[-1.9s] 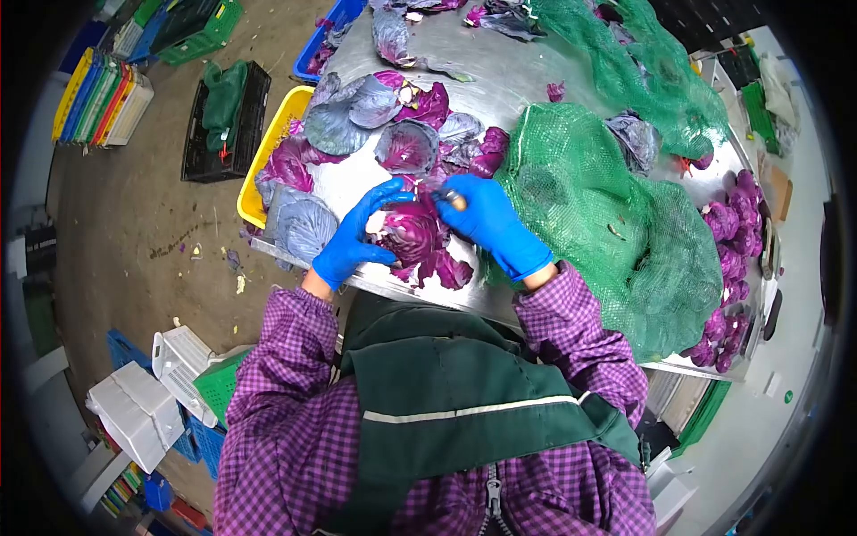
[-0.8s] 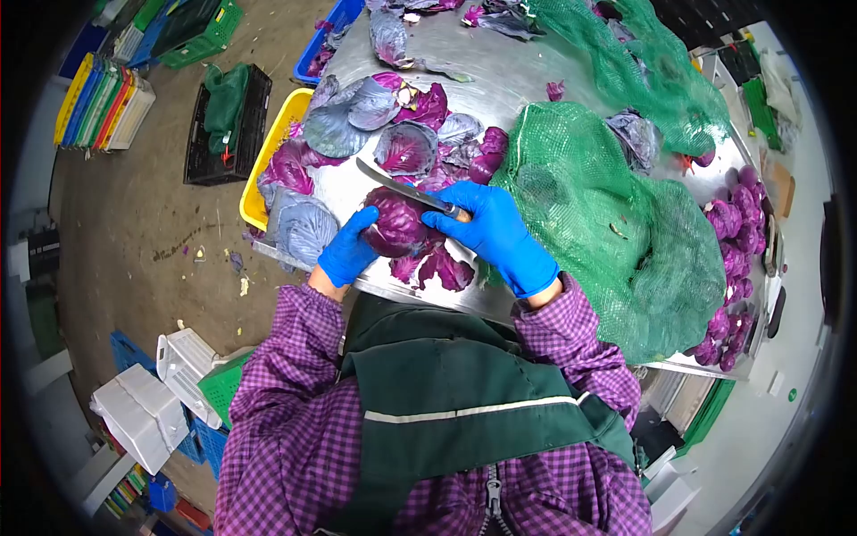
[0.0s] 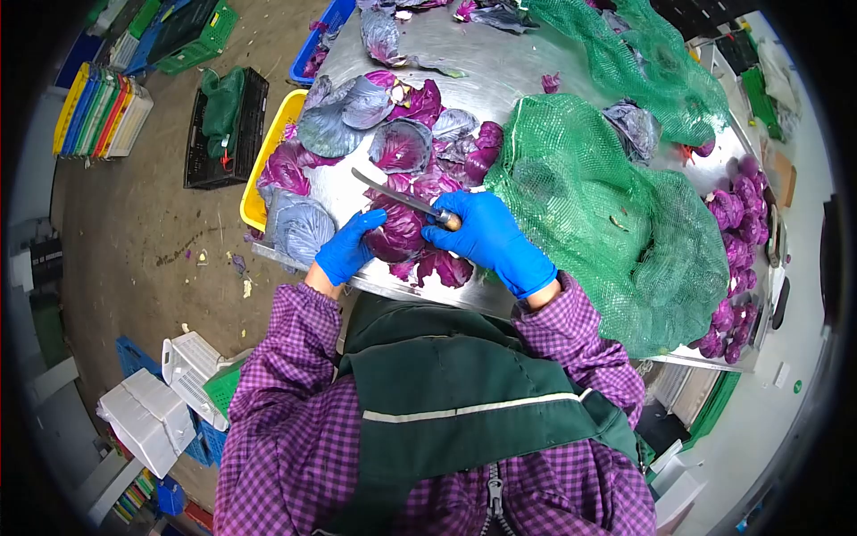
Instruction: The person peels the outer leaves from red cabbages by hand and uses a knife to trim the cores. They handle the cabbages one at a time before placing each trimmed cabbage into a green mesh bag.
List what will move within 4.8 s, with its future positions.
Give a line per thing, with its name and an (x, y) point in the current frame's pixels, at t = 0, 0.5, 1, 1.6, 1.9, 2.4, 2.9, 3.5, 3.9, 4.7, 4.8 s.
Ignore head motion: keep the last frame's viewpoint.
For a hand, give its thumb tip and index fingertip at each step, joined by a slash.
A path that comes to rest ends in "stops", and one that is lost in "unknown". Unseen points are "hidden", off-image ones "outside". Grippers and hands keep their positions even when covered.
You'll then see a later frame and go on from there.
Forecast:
red cabbage: (396, 229) (393, 235) (399, 176) (406, 182) (407, 186) (408, 188) (406, 187) (403, 194) (401, 206) (405, 212) (405, 214)
curved knife with wooden handle: (408, 201) (468, 188) (445, 176) (463, 164) (452, 168) (455, 175) (457, 169) (454, 198) (489, 163) (443, 171) (457, 165)
left hand: (376, 213)/(392, 203) (365, 230)/(389, 207) (398, 198)/(374, 149) (417, 190)/(382, 153) (420, 198)/(383, 159) (415, 194)/(386, 163) (415, 195)/(381, 163) (406, 195)/(383, 169) (386, 206)/(387, 175) (400, 212)/(410, 190) (403, 230)/(405, 194)
right hand: (426, 234)/(441, 220) (454, 199)/(464, 194) (417, 199)/(421, 206) (440, 208)/(444, 167) (435, 208)/(442, 177) (432, 211)/(442, 179) (432, 210)/(439, 177) (432, 214)/(442, 196) (469, 194)/(473, 195) (425, 203)/(425, 192) (433, 198)/(431, 191)

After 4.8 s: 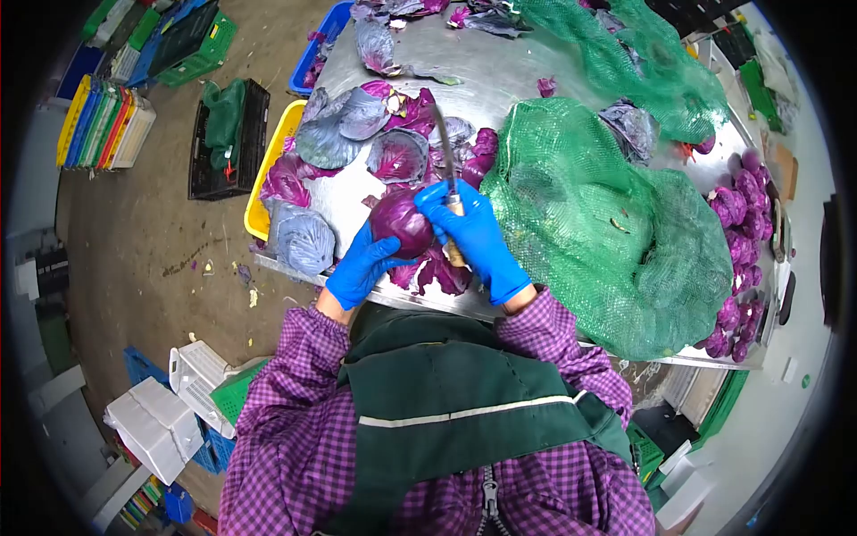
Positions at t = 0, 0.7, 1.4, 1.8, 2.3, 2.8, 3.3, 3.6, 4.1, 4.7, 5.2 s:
red cabbage: (400, 224) (397, 234) (396, 241) (386, 242) (346, 195) (295, 194) (261, 192) (247, 195) (244, 198) (224, 222) (208, 226)
curved knife with wooden handle: (450, 174) (439, 187) (416, 233) (481, 204) (435, 193) (426, 211) (399, 145) (364, 114) (367, 244) (414, 86) (315, 113)
pile of loose cabbage leaves: (398, 142) (398, 142) (398, 142) (398, 142) (398, 142) (375, 160) (344, 127) (314, 115) (281, 146) (332, 127) (285, 120)
left hand: (398, 240)/(401, 204) (392, 234)/(386, 192) (395, 248)/(388, 202) (365, 239)/(379, 202) (292, 194)/(345, 167) (255, 206)/(284, 172) (235, 213)/(256, 181) (224, 213)/(241, 179) (216, 221)/(242, 185) (198, 252)/(228, 208) (192, 254)/(213, 210)
right hand: (426, 207)/(424, 201) (426, 209)/(418, 195) (439, 253)/(426, 214) (482, 212)/(478, 190) (422, 220)/(430, 182) (431, 251)/(444, 187) (396, 187)/(409, 122) (351, 140)/(361, 109) (352, 262)/(344, 253) (401, 108)/(407, 90) (312, 134)/(311, 122)

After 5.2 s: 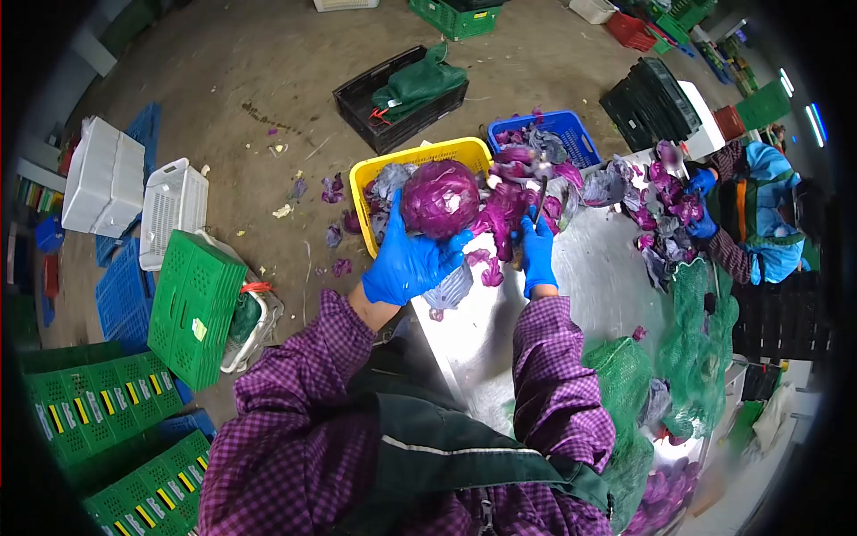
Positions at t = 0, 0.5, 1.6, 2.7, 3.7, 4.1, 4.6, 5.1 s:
red cabbage: (439, 198) (494, 236) (622, 365) (674, 459) hidden hidden hidden hidden
curved knife with wooden handle: (538, 208) (540, 232) (602, 384) (664, 458) (655, 337) (635, 309) (544, 195) (569, 207)
red cabbage: hidden hidden hidden (645, 381) (612, 300) (610, 288) (516, 206) (509, 209)
pile of loose cabbage leaves: (522, 188) (503, 144) stops
left hand: (396, 192)/(457, 195) (482, 232)/(522, 252) (596, 334)/(592, 346) (620, 396)/(645, 392) (612, 301)/(607, 278) (597, 276)/(595, 266) (527, 234)/(520, 204) (512, 229)/(514, 197)
right hand: (523, 217)/(527, 206) (527, 253)/(518, 225) (629, 391)/(617, 369) (671, 454)/(672, 447) (648, 338)/(650, 326) (623, 309)/(624, 297) (527, 207)/(531, 202) (550, 207)/(557, 210)

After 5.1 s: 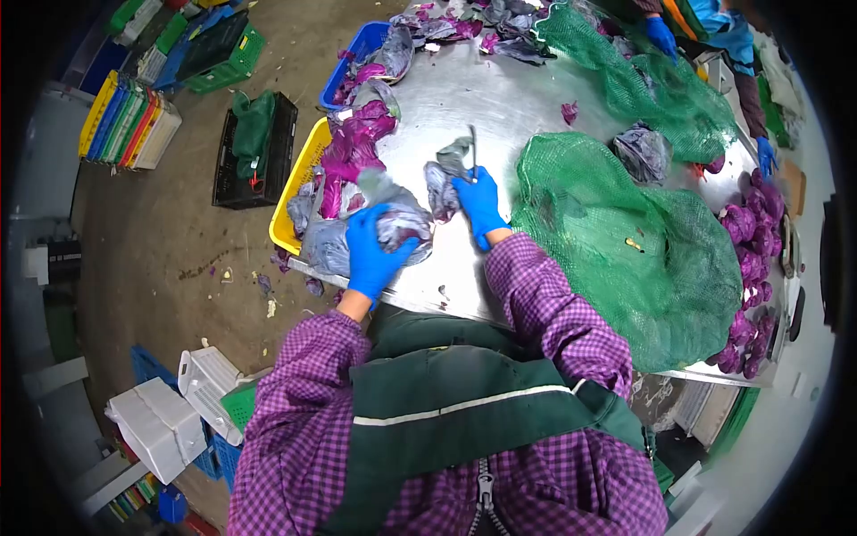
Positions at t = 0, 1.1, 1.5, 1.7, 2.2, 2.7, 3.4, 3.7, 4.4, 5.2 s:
curved knife with wooden handle: (474, 161) (430, 231) (434, 236) (425, 249) (413, 213) (333, 162) (390, 163) (437, 135) (369, 190) (444, 159)
red cabbage: (396, 228) (398, 241) (397, 244) (389, 244) (355, 240) (318, 266) (383, 238) (366, 239) (367, 245) (379, 244)
pile of loose cabbage leaves: (356, 141) (356, 141) (356, 141) (356, 141) (356, 141) (351, 122) (363, 124) stops
purple cabbage leaf: hidden hidden hidden hidden hidden hidden (389, 190) (436, 187) (443, 169) (443, 169)
left hand: (416, 246)/(392, 209) (410, 242)/(380, 217) (403, 252)/(376, 223) (408, 256)/(378, 231) (370, 253)/(334, 224) (290, 296)/(300, 239) (381, 258)/(345, 214) (356, 257)/(345, 223) (378, 264)/(327, 215) (398, 283)/(338, 212)
right hand: (452, 178)/(463, 175) (442, 257)/(435, 245) (438, 258)/(439, 240) (424, 266)/(429, 233) (405, 231)/(407, 223) (323, 173)/(331, 173) (398, 185)/(395, 179) (437, 158)/(442, 137) (392, 207)/(387, 184) (441, 172)/(440, 166)

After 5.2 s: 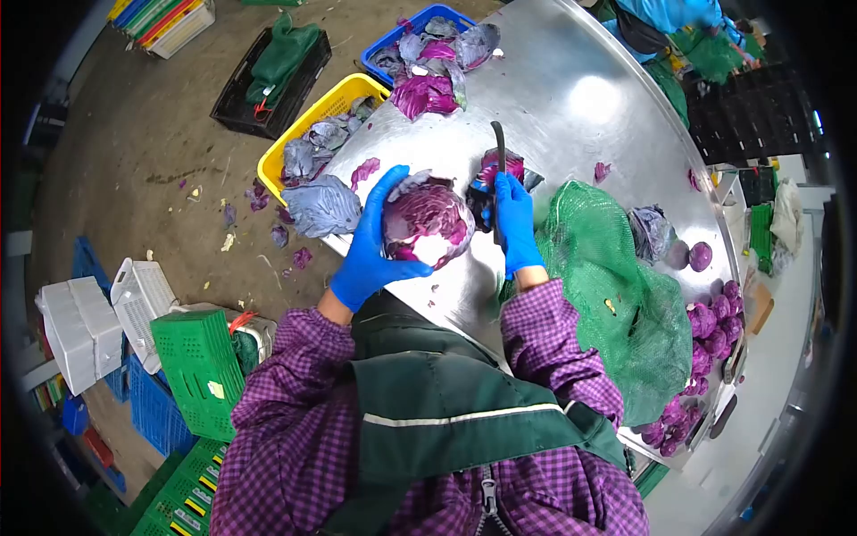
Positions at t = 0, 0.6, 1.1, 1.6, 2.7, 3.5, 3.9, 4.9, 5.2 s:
curved knife with wooden handle: (501, 163) (443, 187) (440, 207) (451, 225) (452, 217) (448, 217) (435, 224) (420, 248) (457, 210)
red cabbage: (427, 224) (401, 215) (408, 226) (419, 242) (421, 240) (416, 261) (417, 260) (417, 257) (426, 261)
left hand: (432, 270)/(395, 173) (397, 232)/(377, 177) (407, 233)/(403, 186) (428, 260)/(420, 201) (425, 255)/(438, 205) (422, 283)/(418, 231) (419, 283)/(419, 231) (426, 281)/(408, 221) (432, 283)/(410, 225)
right hand: (494, 174)/(492, 167) (440, 215)/(437, 213) (450, 234)/(446, 194) (442, 237)/(437, 204) (445, 232)/(440, 216) (440, 239)/(439, 236) (439, 250)/(438, 238) (430, 264)/(434, 229) (456, 232)/(456, 219)

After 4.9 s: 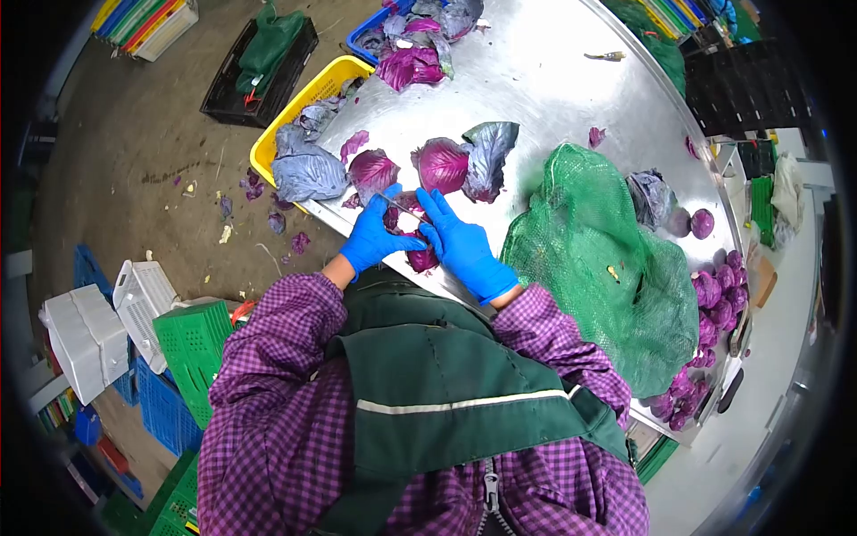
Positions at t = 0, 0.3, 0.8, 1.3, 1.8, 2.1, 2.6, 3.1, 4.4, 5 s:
curved knife with wooden handle: (412, 213) (449, 175) (473, 191) (419, 220) (453, 179) (495, 182) (495, 168) (435, 191) (505, 169) (456, 181)
red cabbage: (410, 224) (419, 227) (418, 226) (416, 226) (421, 227) (416, 220) (423, 213) (421, 218) (402, 200) (397, 190)
left hand: (420, 247)/(400, 188) (427, 249)/(401, 191) (432, 244)/(406, 192) (432, 245)/(412, 194) (430, 253)/(417, 196) (417, 250)/(404, 189) (433, 244)/(413, 171) (437, 247)/(421, 181) (378, 201)/(391, 175) (380, 197)/(378, 163)
right hand: (423, 229)/(425, 194) (449, 196)/(449, 183) (474, 210)/(479, 193) (434, 235)/(435, 198) (457, 202)/(456, 189) (482, 188)/(481, 184) (473, 186)/(473, 180) (443, 215)/(448, 194) (476, 195)/(473, 188) (439, 214)/(437, 183)

